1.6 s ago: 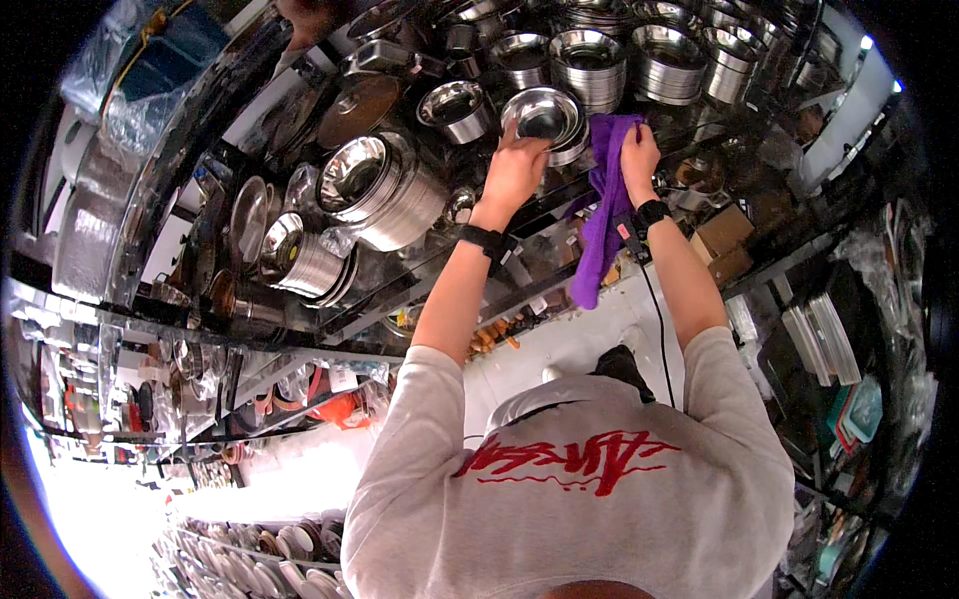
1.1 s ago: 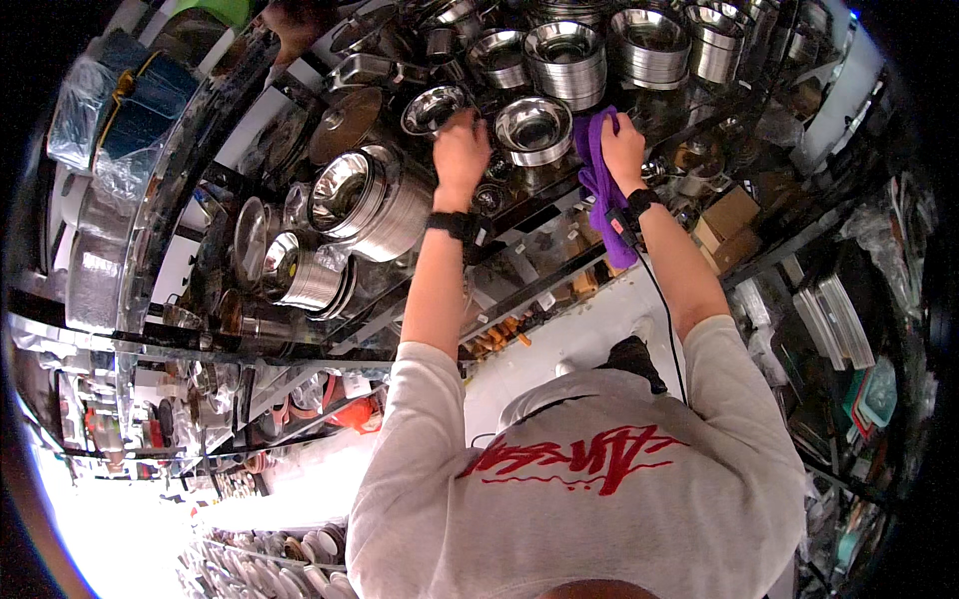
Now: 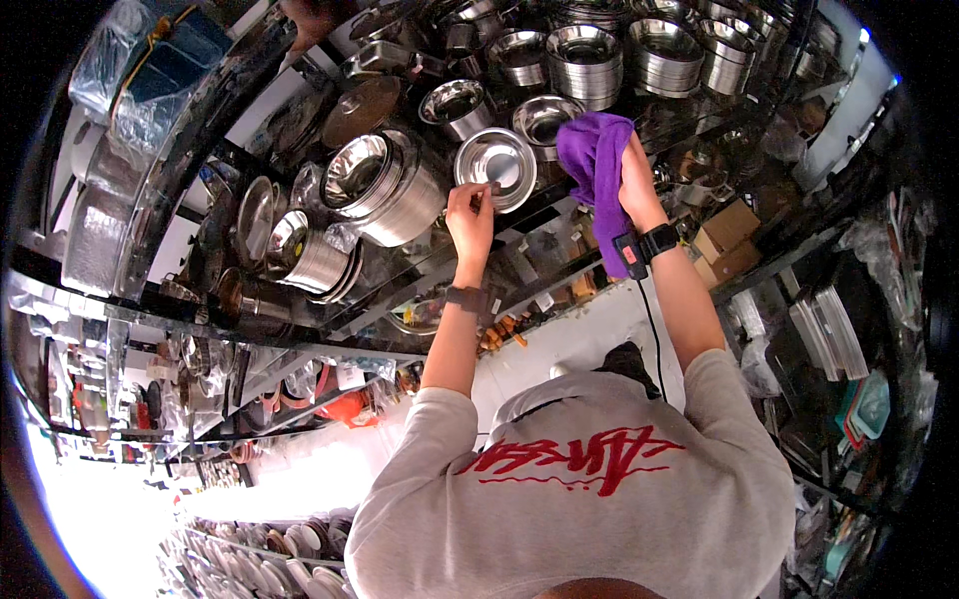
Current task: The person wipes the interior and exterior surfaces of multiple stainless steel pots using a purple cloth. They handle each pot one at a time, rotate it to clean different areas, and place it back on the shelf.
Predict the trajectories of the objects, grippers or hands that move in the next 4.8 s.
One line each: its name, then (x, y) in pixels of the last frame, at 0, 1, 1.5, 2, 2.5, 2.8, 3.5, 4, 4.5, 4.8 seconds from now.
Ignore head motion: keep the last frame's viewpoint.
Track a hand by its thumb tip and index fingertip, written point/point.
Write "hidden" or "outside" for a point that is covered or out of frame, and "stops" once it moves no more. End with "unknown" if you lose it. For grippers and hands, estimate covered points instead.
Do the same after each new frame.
purple cloth: (598, 172) (567, 165) (532, 223) (499, 236) (509, 252) (505, 242) (519, 256) (518, 265) (502, 241) (542, 238)
small steel bowl: (494, 169) (501, 181) (498, 183) (490, 178) (490, 174) (484, 175) (499, 179) (494, 219) (496, 198) (526, 162)
left hand: (487, 191)/(485, 189) (485, 202)/(466, 187) (482, 203)/(478, 177) (471, 198)/(477, 183) (482, 197)/(473, 171) (468, 193)/(466, 173) (478, 186)/(474, 162) (463, 199)/(475, 180) (484, 202)/(508, 196) (540, 208)/(540, 184)
right hand: (620, 131)/(607, 119) (588, 111)/(583, 98) (506, 209)/(496, 178) (500, 221)/(484, 178) (498, 216)/(482, 189) (509, 211)/(496, 178) (526, 214)/(513, 206) (524, 212)/(519, 201) (503, 191)/(494, 151) (565, 134)/(535, 131)

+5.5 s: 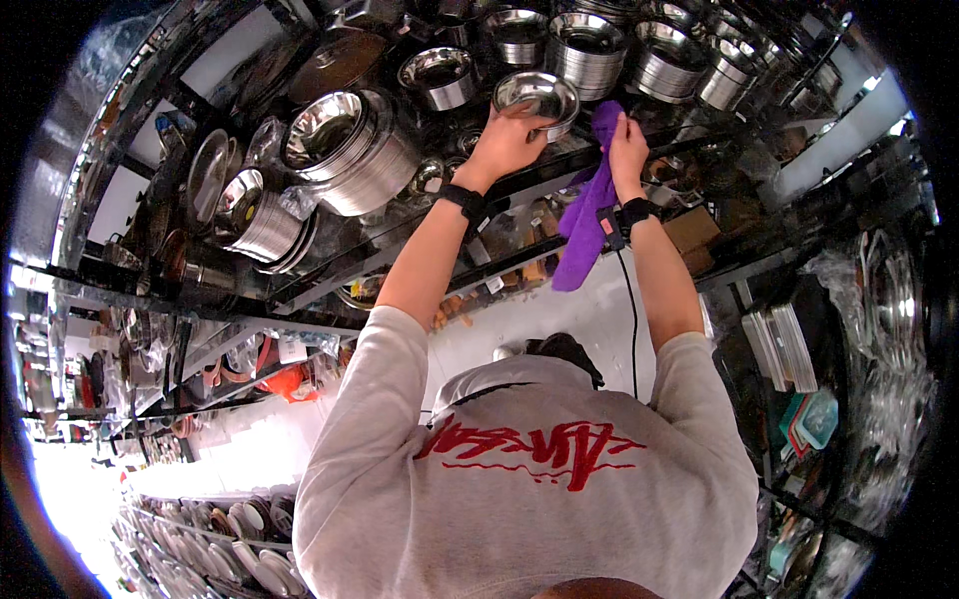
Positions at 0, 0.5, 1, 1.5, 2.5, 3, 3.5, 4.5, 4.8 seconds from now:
purple cloth: (590, 202) (593, 191) (579, 209) (578, 180) (501, 238) (501, 235) (495, 252) (518, 247) (524, 242)
small steel bowl: (435, 69) (434, 71) (456, 55) (464, 152) (467, 165) (465, 158) (467, 161) (473, 168) (475, 170)
left hand: (541, 134)/(551, 120) (455, 102)/(444, 78) (466, 89)/(460, 82) (453, 168)/(432, 138) (450, 182)/(444, 151) (449, 178)/(444, 153) (450, 179)/(446, 151) (454, 184)/(451, 151) (458, 183)/(458, 151)
right hand: (622, 115)/(617, 124) (615, 114)/(614, 122) (615, 115)/(611, 123) (597, 124)/(591, 113) (507, 155)/(496, 139) (514, 168)/(509, 168) (486, 194)/(493, 184) (517, 181)/(507, 192) (536, 171)/(517, 179)

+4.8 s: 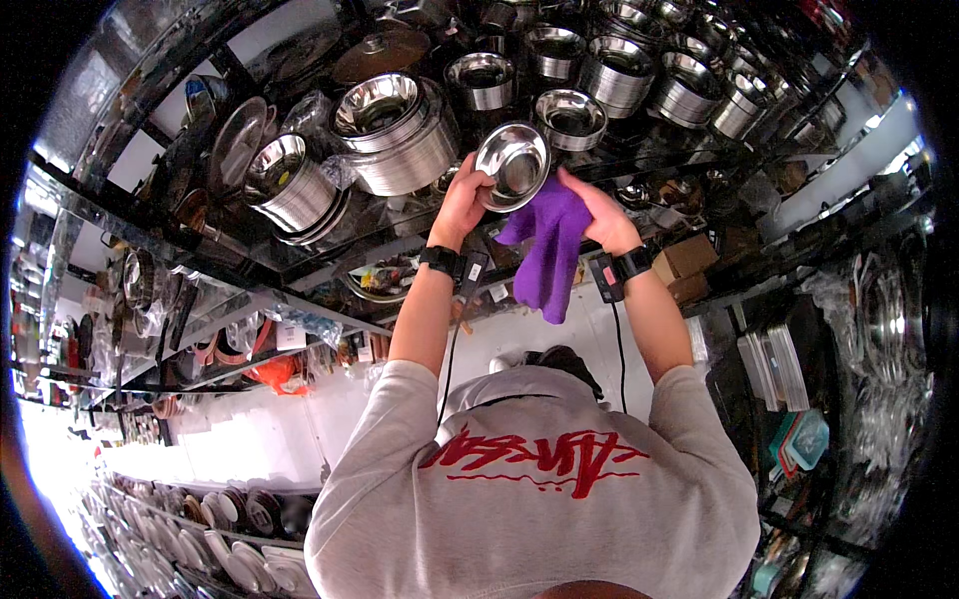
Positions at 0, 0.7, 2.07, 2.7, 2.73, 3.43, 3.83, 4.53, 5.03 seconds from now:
purple cloth: (550, 240) (518, 215) (527, 223) (536, 238) (539, 239) (562, 220) (559, 214) (602, 228) (608, 186)
small steel bowl: (511, 166) (514, 153) (503, 161) (514, 148) (513, 146) (536, 162) (559, 146) (565, 105) (565, 116)
left hand: (493, 177)/(494, 148) (486, 161)/(491, 148) (476, 147)/(483, 137) (495, 160)/(496, 132) (497, 163)/(496, 131) (505, 176)/(518, 176) (553, 188)/(559, 181) (566, 135)/(570, 122) (573, 150)/(566, 138)
right hand: (568, 173)/(548, 180) (513, 143)/(507, 144) (524, 202)/(518, 187) (534, 197)/(533, 189) (532, 193)/(532, 186) (561, 154)/(567, 123) (593, 124)/(556, 124) (634, 136)/(625, 147) (628, 136)/(623, 149)

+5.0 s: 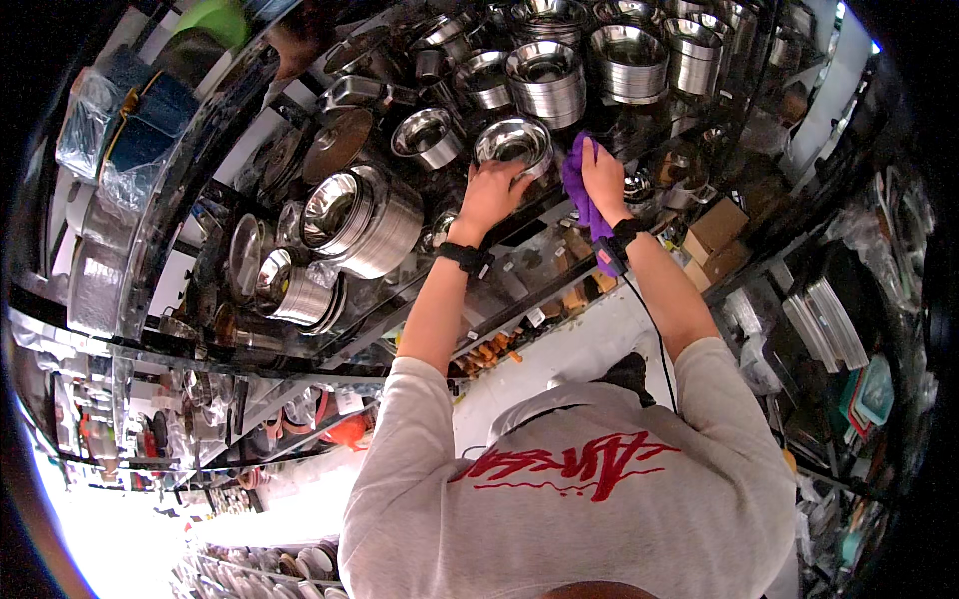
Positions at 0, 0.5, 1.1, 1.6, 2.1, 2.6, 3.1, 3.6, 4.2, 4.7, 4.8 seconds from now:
purple cloth: (584, 198) (580, 229) (592, 215) (551, 286) (533, 241) (481, 227) (496, 265) (512, 261) (505, 264) (494, 268) (498, 269)
small steel bowl: (421, 132) (418, 133) (430, 110) (486, 197) (466, 200) (464, 200) (465, 197) (461, 201) (470, 200) (468, 213) (470, 216)
left hand: (531, 178)/(522, 167) (451, 132)/(440, 121) (441, 130)/(434, 132) (462, 215)/(436, 195) (452, 217)/(452, 203) (450, 213)/(457, 205) (441, 214)/(452, 205) (430, 212)/(446, 203) (447, 210)/(449, 199) (440, 227)/(443, 207) (439, 223)/(443, 205)
right hand: (586, 141)/(589, 153) (584, 142)/(587, 152) (588, 141)/(590, 152) (513, 196)/(520, 197) (539, 167)/(535, 172) (465, 196)/(461, 203) (475, 259)/(487, 240) (491, 247)/(498, 229) (494, 237)/(483, 228) (503, 244)/(487, 238) (503, 244)/(488, 237)

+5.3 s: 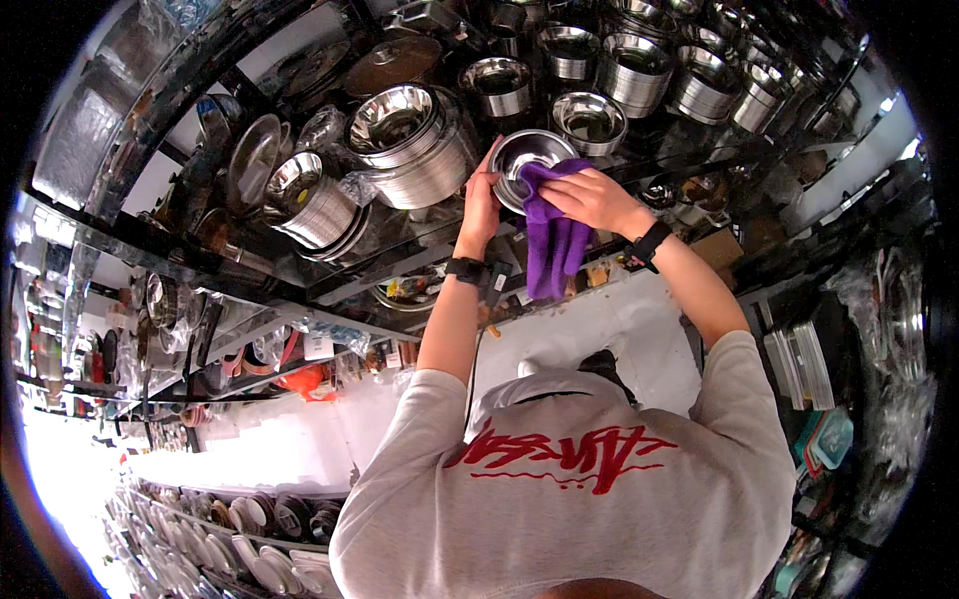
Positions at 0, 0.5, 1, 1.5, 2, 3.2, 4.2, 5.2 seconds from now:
purple cloth: (553, 228) (552, 227) (554, 207) (586, 228) (629, 197) (598, 200) (588, 195) (528, 220)
small steel bowl: (533, 171) (529, 184) (540, 161) (572, 129) (580, 118) stops
small steel bowl: (494, 76) (494, 76) (494, 76) (494, 76) (494, 76) (552, 119) (519, 155) (523, 155)
left hand: (495, 172)/(501, 138) (508, 180)/(524, 174) (543, 182)/(556, 182) (587, 183)/(604, 154) (592, 144)/(601, 130) (541, 151)/(536, 146) (500, 173)/(494, 153) (499, 167)/(500, 154)
right hand: (559, 208)/(548, 194) (562, 168)/(568, 159) (558, 145)/(563, 119) (610, 142)/(592, 142) (662, 130)/(652, 144) (601, 144)/(594, 150) (632, 130)/(617, 123) (514, 181)/(508, 148)

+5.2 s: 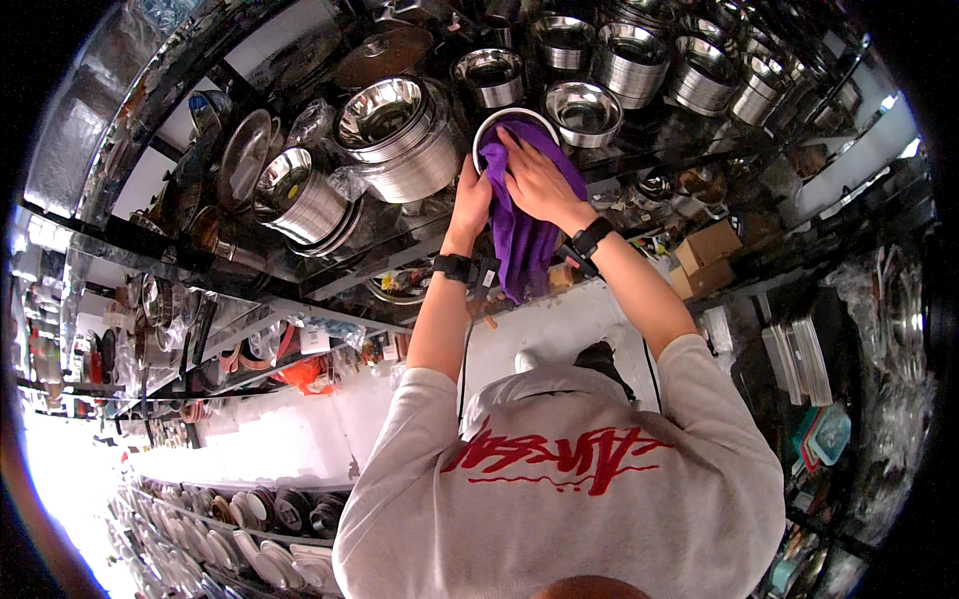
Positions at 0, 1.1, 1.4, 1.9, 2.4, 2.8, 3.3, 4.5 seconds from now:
purple cloth: (521, 213) (539, 226) (542, 228) (571, 226) (592, 221) (595, 233) (526, 220) (546, 224)
small steel bowl: (515, 147) (513, 146) (513, 146) (507, 148) (506, 149) (508, 147) (498, 145) (538, 144)
left hand: (491, 159)/(493, 147) (499, 168)/(491, 149) (499, 163)/(489, 150) (492, 165)/(482, 150) (492, 165)/(485, 155) (493, 166)/(485, 150) (488, 166)/(490, 151) (507, 135)/(496, 123)
right hand: (507, 174)/(500, 140) (505, 196)/(518, 173) (527, 169)/(523, 162) (599, 154)/(599, 158) (623, 166)/(612, 171) (617, 176)/(599, 173) (553, 126)/(539, 123) (558, 184)/(547, 171)

